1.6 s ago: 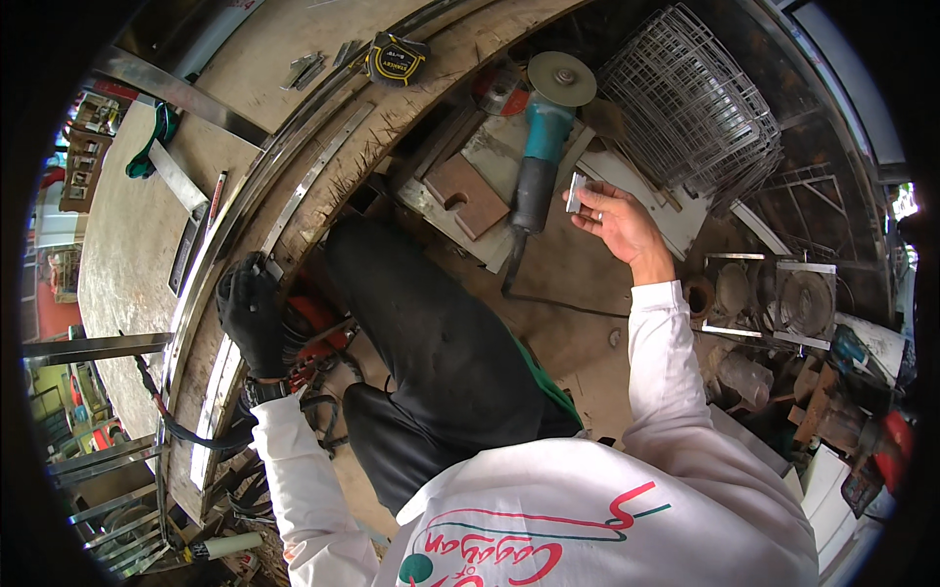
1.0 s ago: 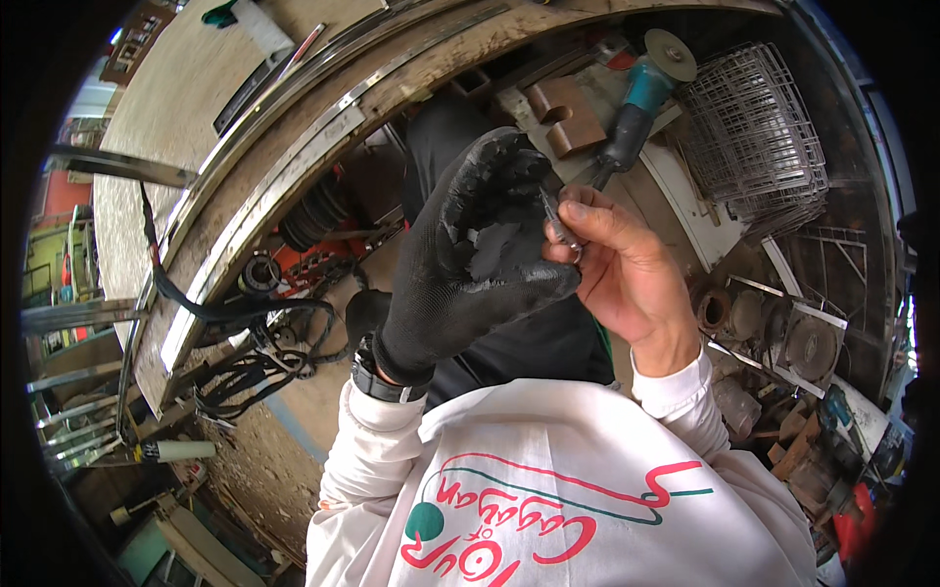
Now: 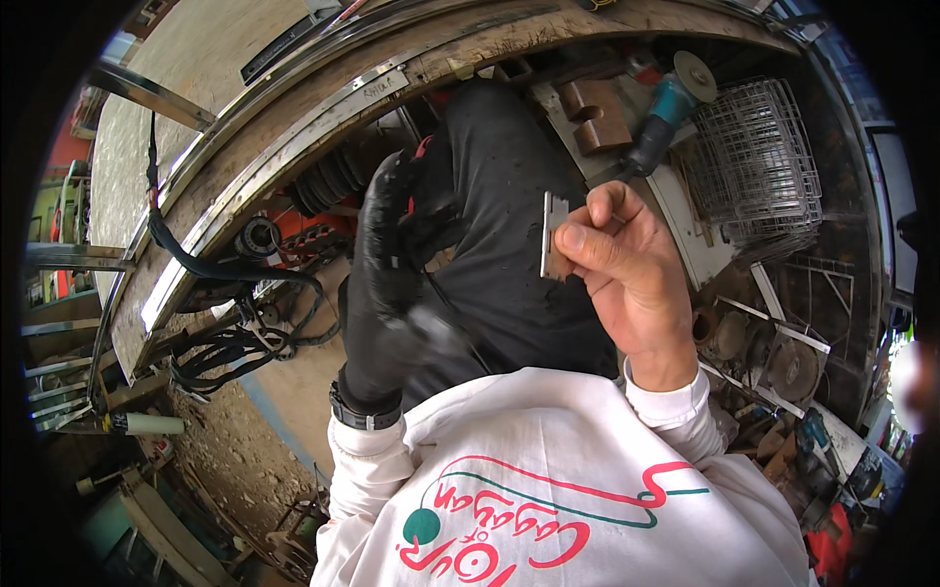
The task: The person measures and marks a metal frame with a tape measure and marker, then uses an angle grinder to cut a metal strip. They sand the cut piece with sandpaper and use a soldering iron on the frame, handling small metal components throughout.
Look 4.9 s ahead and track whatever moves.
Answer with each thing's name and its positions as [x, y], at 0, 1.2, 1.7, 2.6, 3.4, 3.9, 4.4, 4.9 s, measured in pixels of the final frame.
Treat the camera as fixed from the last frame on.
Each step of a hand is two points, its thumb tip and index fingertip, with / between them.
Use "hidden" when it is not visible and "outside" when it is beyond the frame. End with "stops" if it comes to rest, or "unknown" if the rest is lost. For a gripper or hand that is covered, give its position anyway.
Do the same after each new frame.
small metal hinge piece: [554, 235] [548, 222] [550, 205] [527, 222] [361, 73] [392, 105] [367, 99] [447, 144]
left hand: [456, 324]/[397, 167] [490, 278]/[497, 236] [474, 257]/[473, 222] [499, 267]/[475, 224] [345, 80]/[335, 69] [380, 97]/[369, 90] [367, 89]/[356, 78] [393, 115]/[395, 108]
right hand: [569, 235]/[595, 216] [561, 229]/[545, 218] [539, 235]/[526, 215] [529, 228]/[488, 225] [570, 225]/[557, 228] [565, 219]/[552, 223] [568, 215]/[555, 220] [533, 192]/[526, 188]

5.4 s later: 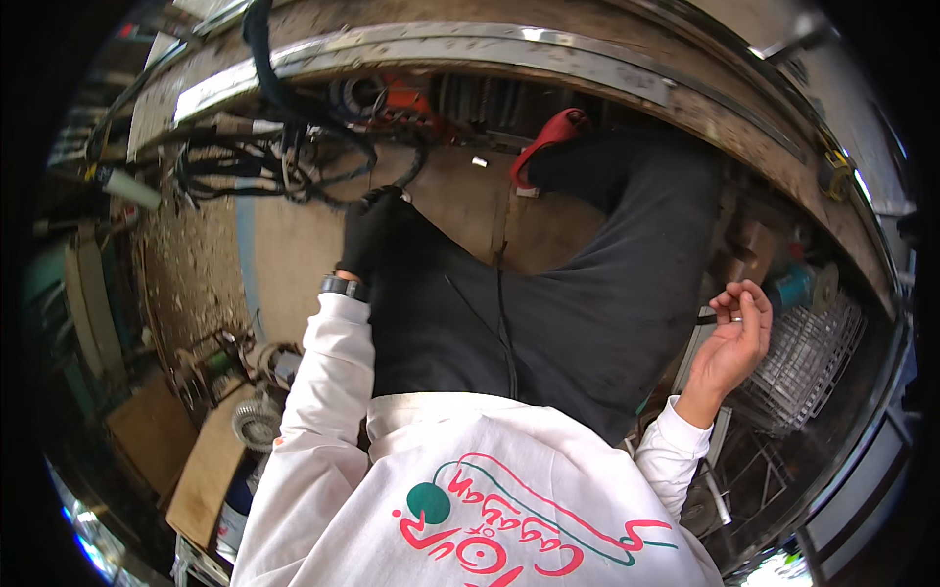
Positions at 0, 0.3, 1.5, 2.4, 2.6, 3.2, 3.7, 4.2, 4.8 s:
small metal hinge piece: [479, 161] [479, 161] [487, 151] [369, 262] [482, 295] [583, 226] [530, 58] [499, 33] [560, 37]
left hand: [392, 197]/[400, 196] [334, 223]/[336, 220] [361, 188]/[357, 188] [361, 282]/[365, 226] [471, 321]/[477, 252] [558, 241]/[570, 205] [518, 46]/[523, 24] [510, 20]/[517, 9] [556, 43]/[566, 28]
right hand: [746, 292]/[744, 278] [571, 175]/[564, 171] [491, 162]/[500, 158] [384, 270]/[389, 251] [504, 311]/[494, 290] [605, 278]/[595, 261] [729, 216]/[711, 213] [705, 207]/[700, 205] [792, 158]/[788, 153]

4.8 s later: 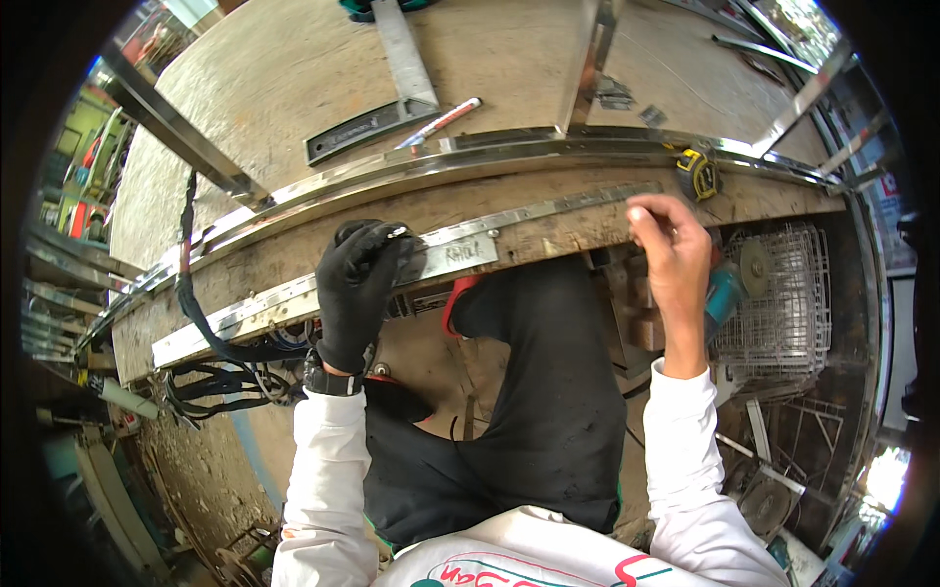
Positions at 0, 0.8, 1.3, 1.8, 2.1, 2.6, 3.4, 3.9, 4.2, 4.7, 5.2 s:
small metal hinge piece: [402, 236] [425, 269] [503, 213] [484, 217] [490, 222] [582, 258] [665, 303] [670, 311] [668, 318] stops
metal try square with black handle: [410, 76] [273, 147] [397, 182] [631, 285] [737, 352] [805, 293] [788, 381] [794, 368] [803, 356] [803, 355] [790, 357]
left hand: [396, 252]/[397, 236] [440, 278]/[434, 256] [464, 233]/[467, 216] [481, 236]/[480, 219] [482, 247]/[482, 219] [560, 272]/[565, 253] [658, 309]/[663, 298] [663, 325]/[658, 317] [660, 330]/[653, 321] stops
right hand: [635, 210]/[631, 206] [333, 124]/[355, 83] unknown

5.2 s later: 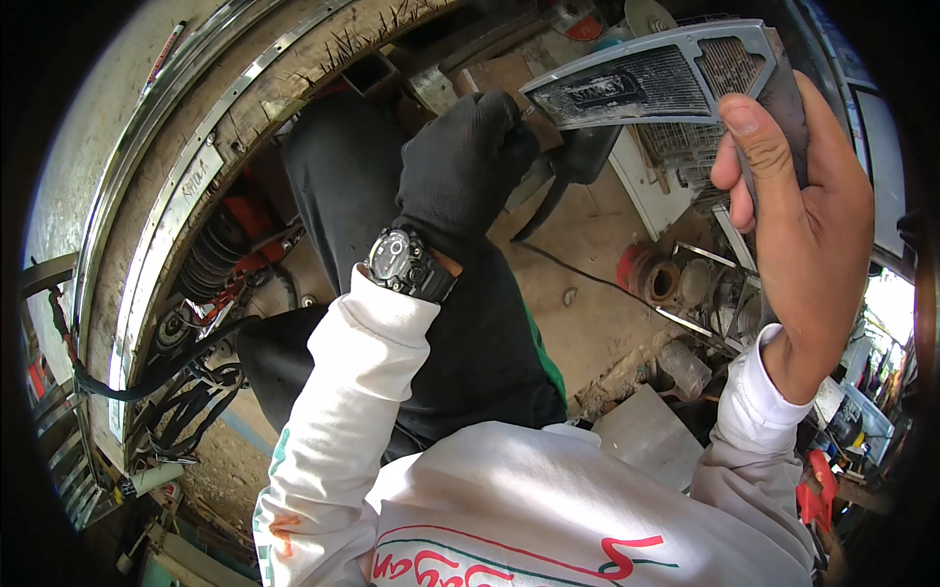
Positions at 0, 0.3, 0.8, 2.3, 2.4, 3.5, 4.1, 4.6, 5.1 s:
small metal hinge piece: [526, 113] [530, 112] [210, 247] [157, 450] [157, 453] [198, 479] [185, 470] [219, 533] [204, 456]
metal try square with black handle: [764, 125] [756, 117] outside [174, 30] stops
left hand: [525, 138]/[508, 124] [526, 136]/[509, 122] [200, 268]/[209, 245] [162, 460]/[154, 433] [165, 465]/[155, 438] [240, 483]/[154, 481] [238, 498]/[119, 495] [234, 535]/[187, 483] [213, 487]/[199, 449]

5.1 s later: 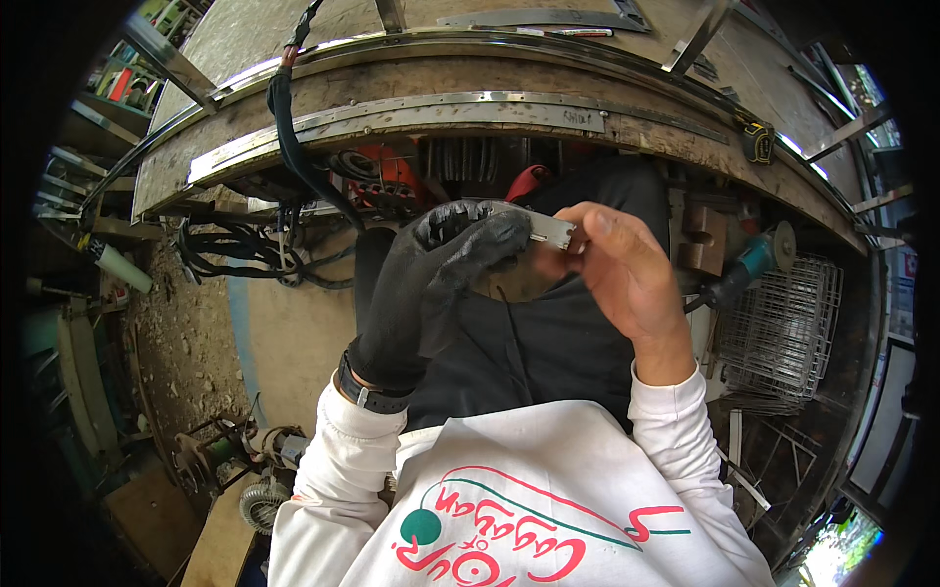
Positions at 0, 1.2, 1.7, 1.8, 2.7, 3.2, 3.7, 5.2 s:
small metal hinge piece: [538, 226] [536, 217] [539, 240] [540, 239] [538, 165] [525, 120] [506, 111] [544, 113]
red and black welding torch: [297, 38] [297, 38] [297, 38] [297, 38] [297, 38] [297, 38] [297, 38] [776, 205]
left hand: [495, 251]/[515, 220] [515, 255]/[523, 218] [515, 240]/[523, 230] [516, 240]/[522, 229] [519, 189]/[530, 158] [512, 123]/[518, 109] [495, 119]/[502, 105] [528, 118]/[534, 100]
right hand: [594, 219]/[547, 229] [575, 245]/[555, 238] [564, 241]/[555, 229] [558, 243]/[550, 229] [569, 196]/[563, 185] [655, 209]/[648, 204] [704, 271]/[698, 267] [798, 197]/[803, 170]

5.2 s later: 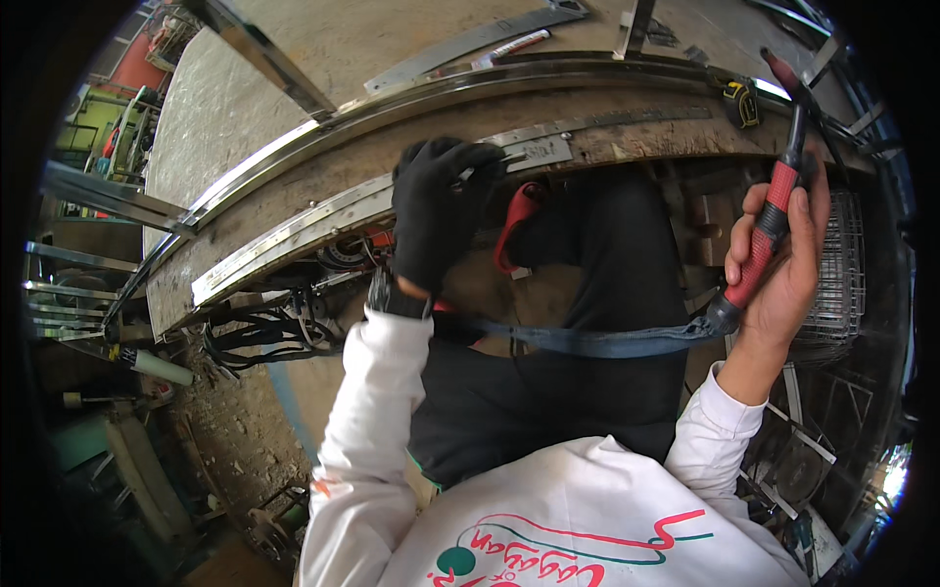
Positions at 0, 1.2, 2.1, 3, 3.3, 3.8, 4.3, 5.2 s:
small metal hinge piece: [502, 160] [520, 160] [530, 156] [528, 157] [518, 161] [488, 181] [488, 182] [586, 265]
red and black welding torch: [778, 198] [608, 216] [612, 213] [616, 211] [628, 208] [634, 214] [637, 212] [707, 376]
left hand: [488, 171]/[487, 150] [496, 171]/[500, 153] [515, 168]/[511, 150] [508, 169]/[506, 150] [503, 172]/[502, 153] [483, 179]/[475, 162] [485, 175]/[478, 164] [565, 285]/[564, 264]
right hand: [802, 193]/[800, 144] [619, 203]/[618, 180] [621, 202]/[620, 176] [628, 198]/[627, 174] [642, 198]/[640, 177] [646, 197]/[641, 186] [652, 195]/[641, 188] [719, 385]/[695, 390]

